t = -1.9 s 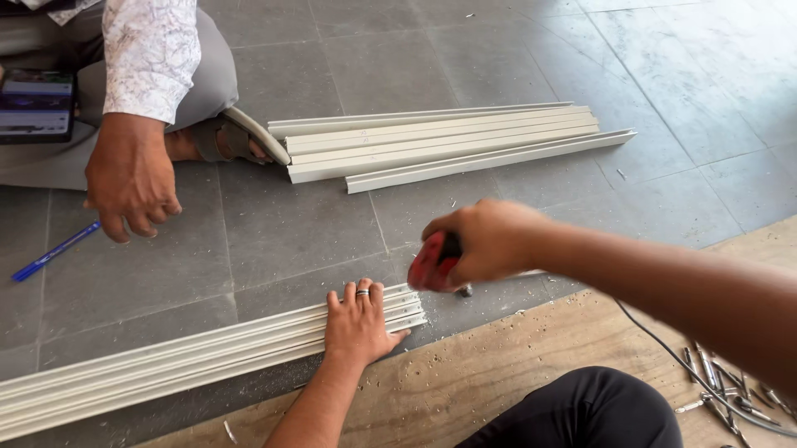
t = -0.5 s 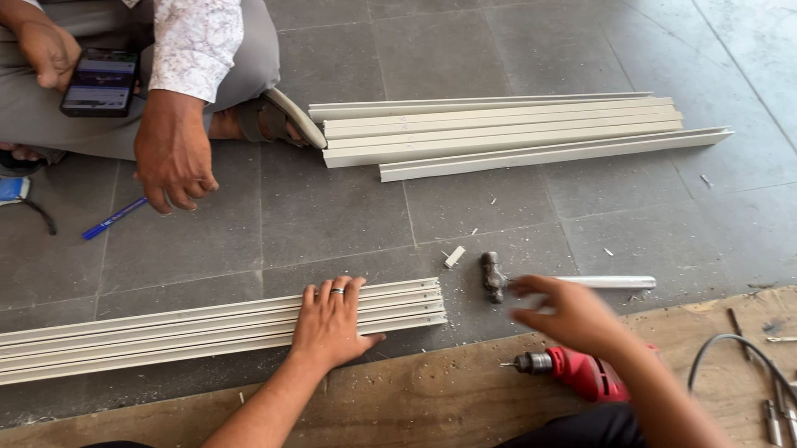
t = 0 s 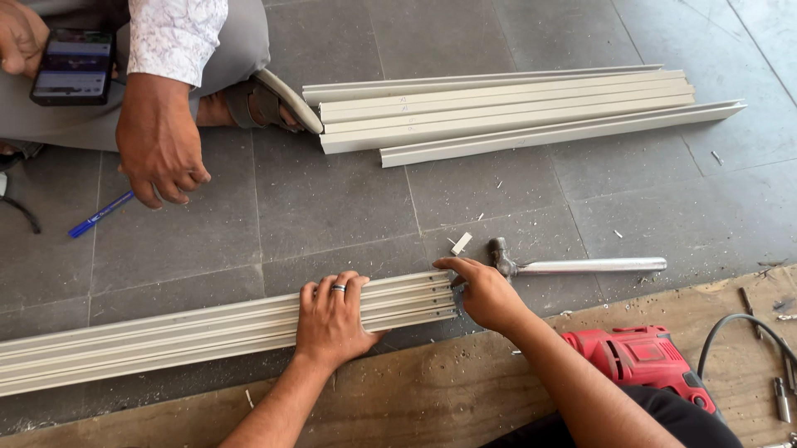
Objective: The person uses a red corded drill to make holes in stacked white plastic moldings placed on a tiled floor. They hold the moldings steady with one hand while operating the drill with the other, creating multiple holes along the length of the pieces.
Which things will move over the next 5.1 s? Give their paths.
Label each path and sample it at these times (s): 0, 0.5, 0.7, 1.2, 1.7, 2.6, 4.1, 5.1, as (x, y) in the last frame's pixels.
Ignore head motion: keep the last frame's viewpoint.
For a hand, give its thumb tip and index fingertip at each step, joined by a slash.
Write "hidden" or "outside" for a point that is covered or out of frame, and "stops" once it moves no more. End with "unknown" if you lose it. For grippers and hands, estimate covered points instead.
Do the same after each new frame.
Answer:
red corded drill: (633, 361) (633, 361) (633, 361) (633, 361) (633, 361) (633, 361) (634, 340) (547, 329)
bundle of long white plastic moldings: (229, 330) (223, 331) (217, 330) (204, 353) (202, 341) (203, 324) (234, 310) (234, 310)
left hand: (387, 331)/(359, 274) (377, 333)/(354, 282) (377, 317)/(361, 294) (382, 319)/(370, 317) (347, 362)/(349, 282) (338, 340)/(335, 277) (428, 312)/(397, 255) (426, 309)/(403, 251)
right hand: (471, 290)/(438, 264) (456, 301)/(434, 256) (431, 330)/(397, 286) (417, 317)/(390, 290) (423, 317)/(392, 281) (425, 330)/(392, 272) (661, 348)/(663, 326) (571, 347)/(551, 275)

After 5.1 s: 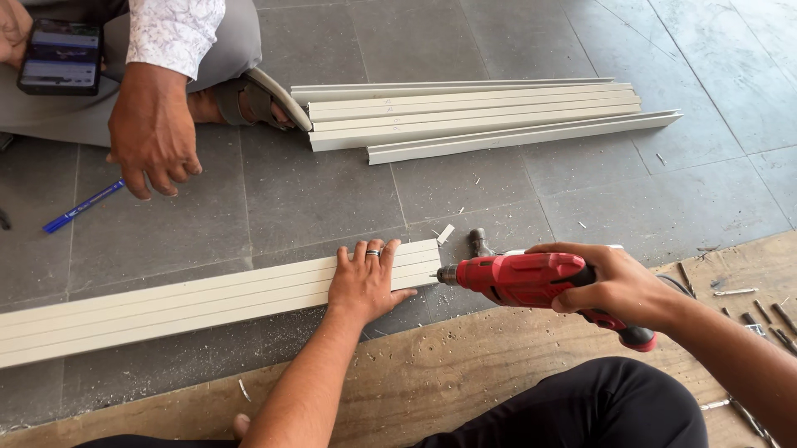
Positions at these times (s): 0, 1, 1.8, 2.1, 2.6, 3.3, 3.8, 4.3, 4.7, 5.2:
red corded drill: (538, 280) (528, 276) (529, 273) (507, 264) (474, 264) (468, 268) (463, 267) (455, 260) (451, 259) (444, 258)
right hand: (551, 309)/(530, 252) (532, 292)/(536, 266) (534, 290)/(540, 259) (505, 280)/(512, 258) (453, 267)/(473, 258) (455, 282)/(473, 254) (452, 284)/(465, 248) (463, 289)/(464, 249) (458, 292)/(453, 249) (450, 297)/(444, 244)

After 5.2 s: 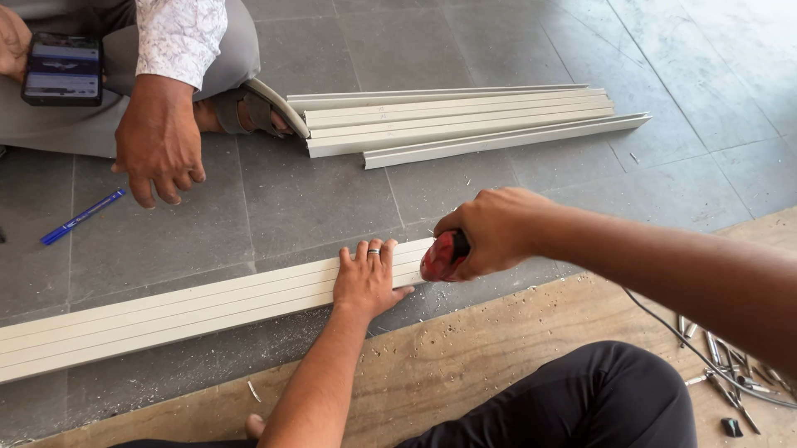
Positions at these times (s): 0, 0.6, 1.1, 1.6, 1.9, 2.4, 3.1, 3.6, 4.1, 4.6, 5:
red corded drill: (448, 253) (487, 229) (494, 234) (492, 235) (495, 233) (492, 232) (491, 232) (477, 241) (470, 241) (460, 241) (450, 244)
right hand: (457, 288)/(447, 241) (478, 248)/(470, 207) (490, 246)/(488, 210) (487, 246)/(486, 212) (488, 244)/(486, 209) (486, 246)/(485, 210) (484, 244)/(485, 209) (463, 250)/(472, 228) (457, 253)/(463, 226) (458, 261)/(459, 221) (461, 269)/(449, 230)

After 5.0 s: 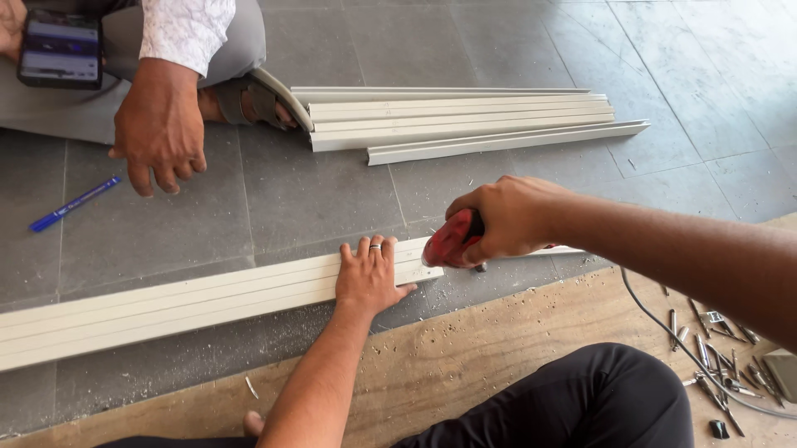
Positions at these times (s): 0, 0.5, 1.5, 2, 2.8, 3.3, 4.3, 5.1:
red corded drill: (458, 239) (452, 239) (494, 221) (491, 220) (489, 219) (487, 218) (474, 225) (466, 226)
right hand: (470, 264)/(457, 226) (466, 272)/(448, 228) (489, 237)/(486, 200) (487, 236)/(479, 198) (482, 235)/(475, 200) (485, 231)/(479, 199) (466, 242)/(464, 210) (469, 248)/(459, 209)

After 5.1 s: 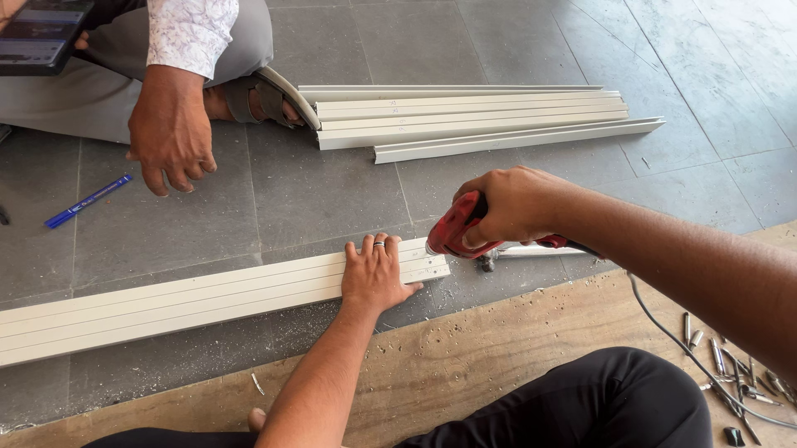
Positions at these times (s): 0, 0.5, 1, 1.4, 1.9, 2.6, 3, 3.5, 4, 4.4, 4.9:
red corded drill: (471, 228) (456, 234) (455, 232) (488, 198) (493, 212) (490, 211) (469, 213) (461, 214) (456, 213) stops
right hand: (473, 250)/(464, 210) (471, 256)/(450, 223) (470, 257)/(455, 220) (488, 218)/(475, 177) (489, 225)/(484, 189) (487, 222)/(480, 188) (469, 230)/(461, 196) (474, 240)/(454, 198) (471, 244)/(453, 204) (471, 238)/(446, 201) (469, 237)/(443, 199)

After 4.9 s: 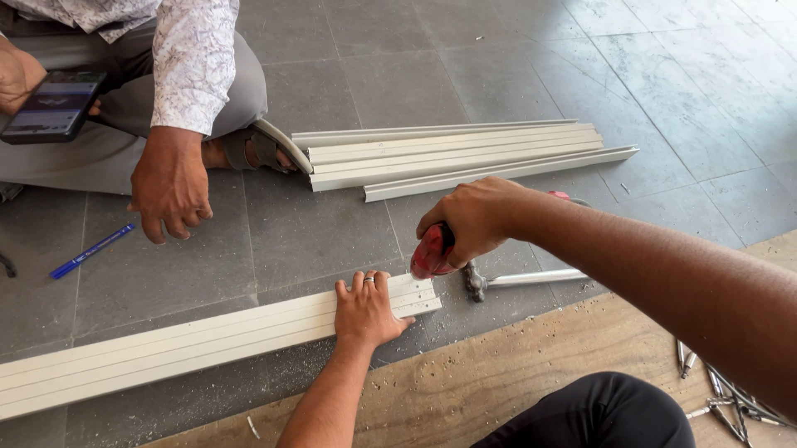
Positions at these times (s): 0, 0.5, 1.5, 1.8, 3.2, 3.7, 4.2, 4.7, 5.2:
red corded drill: (436, 250) (432, 254) (522, 253) (527, 240) (520, 240) (519, 236) (536, 287) (515, 306) (513, 299)
left hand: (409, 325)/(377, 279) (407, 327)/(375, 279) (419, 327)/(387, 266) (429, 300)/(379, 259) (431, 314)/(396, 276) (427, 330)/(391, 269) (411, 325)/(376, 278) stops
right hand: (455, 276)/(429, 238) (452, 279)/(425, 246) (544, 252)/(526, 241) (552, 241)/(531, 239) (545, 242)/(518, 240) (550, 244)/(519, 238) (540, 309)/(533, 273) (517, 330)/(509, 275) (511, 326)/(505, 271)

